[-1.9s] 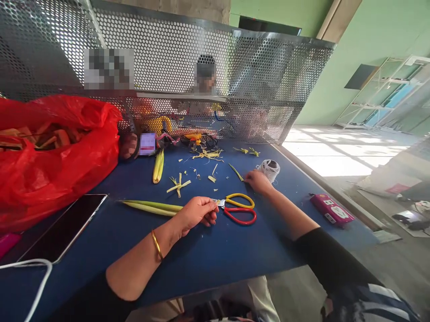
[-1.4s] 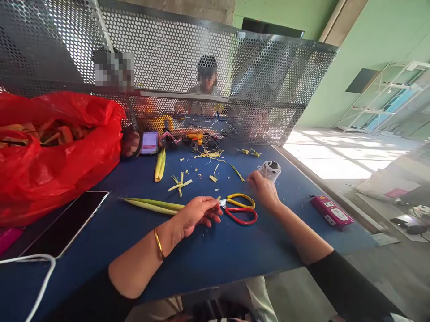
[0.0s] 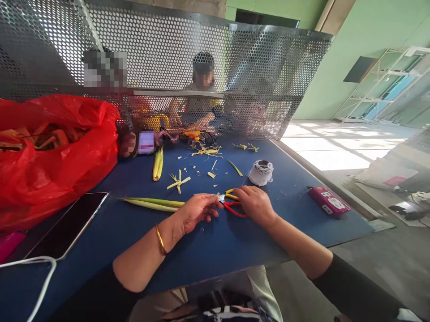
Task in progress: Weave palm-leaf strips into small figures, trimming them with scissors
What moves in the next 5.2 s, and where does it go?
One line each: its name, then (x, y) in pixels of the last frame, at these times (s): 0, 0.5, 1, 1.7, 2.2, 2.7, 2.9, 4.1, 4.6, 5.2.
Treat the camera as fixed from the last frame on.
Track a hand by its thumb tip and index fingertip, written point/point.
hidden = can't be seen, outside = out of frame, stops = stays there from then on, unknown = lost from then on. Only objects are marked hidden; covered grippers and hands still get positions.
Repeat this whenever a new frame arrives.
scissors with red and yellow handles: (231, 202) (231, 202) (231, 202) (231, 205) (269, 202) (249, 193) (246, 197) (245, 202) stops
spool of white thread: (261, 173) (252, 173) (253, 173) (263, 169) stops
small folded palm-leaf piece: (216, 195) (215, 194) (204, 184) (198, 179) (198, 179) (201, 181) (200, 181) hidden (210, 176) (216, 179)
length of white thread: hidden hidden hidden hidden (218, 180) (212, 187) (212, 188) hidden (211, 193) (210, 184)
left hand: (222, 196)/(220, 203) (215, 195)/(217, 201) (204, 185)/(206, 189) (197, 181)/(199, 184) (197, 181)/(200, 185) (200, 183)/(203, 186) (201, 183)/(203, 187) (204, 189)/(204, 197) (206, 189)/(209, 189) (205, 189)/(205, 190)
right hand: (235, 194)/(232, 197) (217, 225)/(218, 229) (247, 167)/(258, 166) (246, 212)/(232, 197) (264, 203)/(261, 205) (243, 196)/(245, 197) (249, 204)/(251, 197) (203, 188)/(205, 189) (209, 177)/(212, 178) (214, 181)/(218, 179)

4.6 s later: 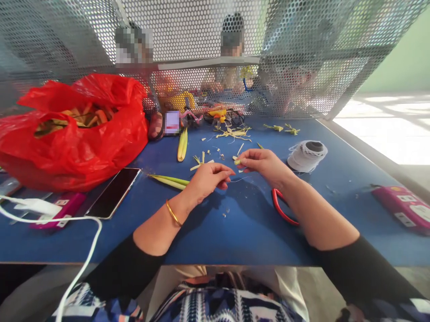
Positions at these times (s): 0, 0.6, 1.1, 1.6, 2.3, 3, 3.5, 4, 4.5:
cross-shaped woven palm-leaf figure: (201, 163) (201, 163) (201, 163) (203, 165) (223, 163) (224, 162) (228, 167) (230, 169) (230, 169)
small folded palm-leaf piece: (237, 161) (243, 164) (254, 149) (242, 157) (226, 176) (227, 177) hidden hidden hidden
length of white thread: (236, 180) (236, 169) (242, 178) (233, 188) (228, 192) stops
left hand: (231, 175)/(234, 175) (230, 175)/(230, 175) (230, 185)/(230, 188) (205, 164)/(200, 164) (227, 159)/(227, 162) (229, 161)/(225, 165) (231, 166)/(233, 163) (230, 168)/(238, 167) (237, 170)/(235, 169)
right hand: (236, 162)/(239, 163) (241, 167)/(246, 165) (257, 151)/(256, 152) (247, 158)/(246, 160) (227, 176)/(231, 175) (226, 177)/(232, 177) (232, 166)/(233, 168) stops

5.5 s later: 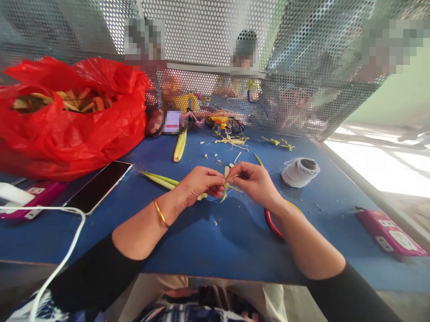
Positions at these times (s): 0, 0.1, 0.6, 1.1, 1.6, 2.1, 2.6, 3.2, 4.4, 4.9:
left hand: (227, 183)/(226, 185) (228, 184)/(225, 185) (230, 174)/(224, 182) (234, 174)/(228, 175) (232, 175)/(226, 175) (231, 174)/(225, 175) (234, 175)/(226, 176) (233, 174)/(226, 178) (233, 176)/(230, 180) (229, 172)/(228, 181)
right hand: (226, 179)/(231, 180) (226, 179)/(231, 180) (229, 174)/(231, 175) (231, 170)/(234, 171) (230, 173)/(223, 168) (231, 173)/(226, 177) (232, 173)/(230, 179) (233, 175)/(227, 179) (237, 172)/(232, 178) (235, 173)/(226, 176)

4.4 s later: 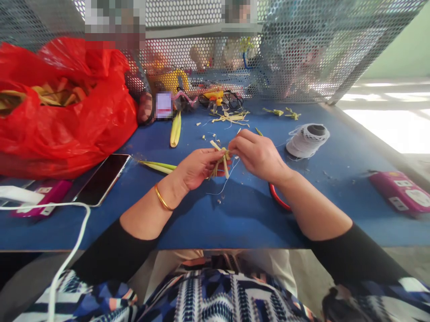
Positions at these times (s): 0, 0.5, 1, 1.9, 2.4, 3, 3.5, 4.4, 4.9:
cross-shaped woven palm-leaf figure: (223, 157) (220, 156) (225, 156) (224, 154) (225, 149) (212, 151) (218, 155) stops
length of white thread: (224, 184) (224, 183) (225, 184) (223, 185) (225, 182) (222, 188) (228, 154) hidden hidden
left hand: (231, 153)/(229, 158) (227, 150)/(226, 159) (233, 156)/(230, 160) (228, 157)/(229, 162) (223, 151)/(225, 154) (217, 146)/(216, 151) (220, 151)/(221, 153) (223, 148)/(220, 150) (223, 152)/(224, 155)
right hand: (235, 148)/(231, 155) (234, 150)/(224, 154) (231, 155)/(236, 160) (222, 155)/(232, 159) (228, 141)/(231, 152) (227, 180)/(227, 183) (229, 155)/(234, 156) (236, 149)/(234, 147) (229, 155)/(230, 158)

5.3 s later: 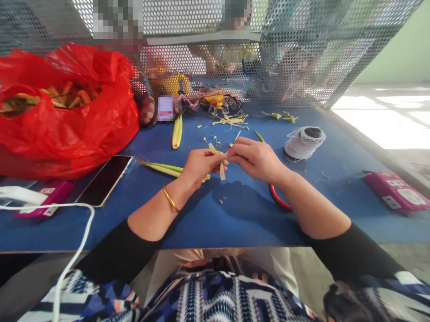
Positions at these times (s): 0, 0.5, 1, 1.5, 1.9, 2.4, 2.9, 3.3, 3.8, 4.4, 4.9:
cross-shaped woven palm-leaf figure: (220, 159) (230, 161) (218, 153) (224, 162) (232, 162) (216, 154) (232, 165) (217, 152) (229, 165) (218, 152) (229, 165)
left hand: (228, 154)/(226, 158) (241, 160)/(235, 160) (226, 150)/(224, 150) (235, 162)/(226, 156) (241, 169)/(231, 158) (226, 152)/(222, 150) (244, 172)/(230, 162) (231, 148)/(223, 150) (243, 173)/(230, 167) (233, 152)/(221, 150) (241, 175)/(231, 168)
right hand: (231, 156)/(229, 163) (230, 157)/(234, 160) (231, 157)/(231, 163) (232, 151)/(235, 158) (230, 154)/(234, 157) (227, 161)/(223, 168) (231, 156)/(233, 159) (226, 159)/(232, 164) (232, 152)/(236, 157) (224, 158)/(230, 164) (228, 156)/(233, 161)

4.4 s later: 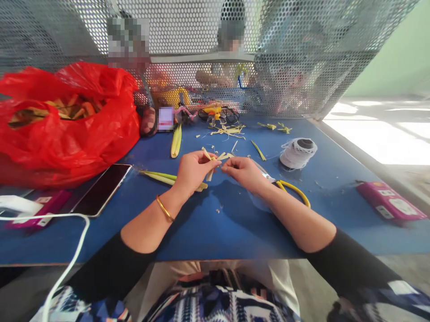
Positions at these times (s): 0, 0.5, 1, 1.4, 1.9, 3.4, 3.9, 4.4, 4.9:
cross-shaped woven palm-leaf figure: (214, 162) (224, 175) (214, 163) (220, 165) (227, 188) (218, 190) stops
left hand: (228, 162)/(218, 160) (236, 185)/(226, 178) (228, 160)/(218, 160) (223, 165)/(220, 167) (229, 189)/(222, 183) (211, 179)/(208, 183) (220, 178)/(216, 181) (227, 175)/(220, 180) (223, 183)/(222, 180)
right hand: (221, 167)/(227, 174) (224, 166)/(229, 171) (221, 167)/(227, 172) (226, 166)/(228, 170) (229, 175)/(227, 180) (223, 181)/(222, 186) (223, 181)/(222, 185) (225, 181)/(224, 187) (229, 179)/(229, 183)

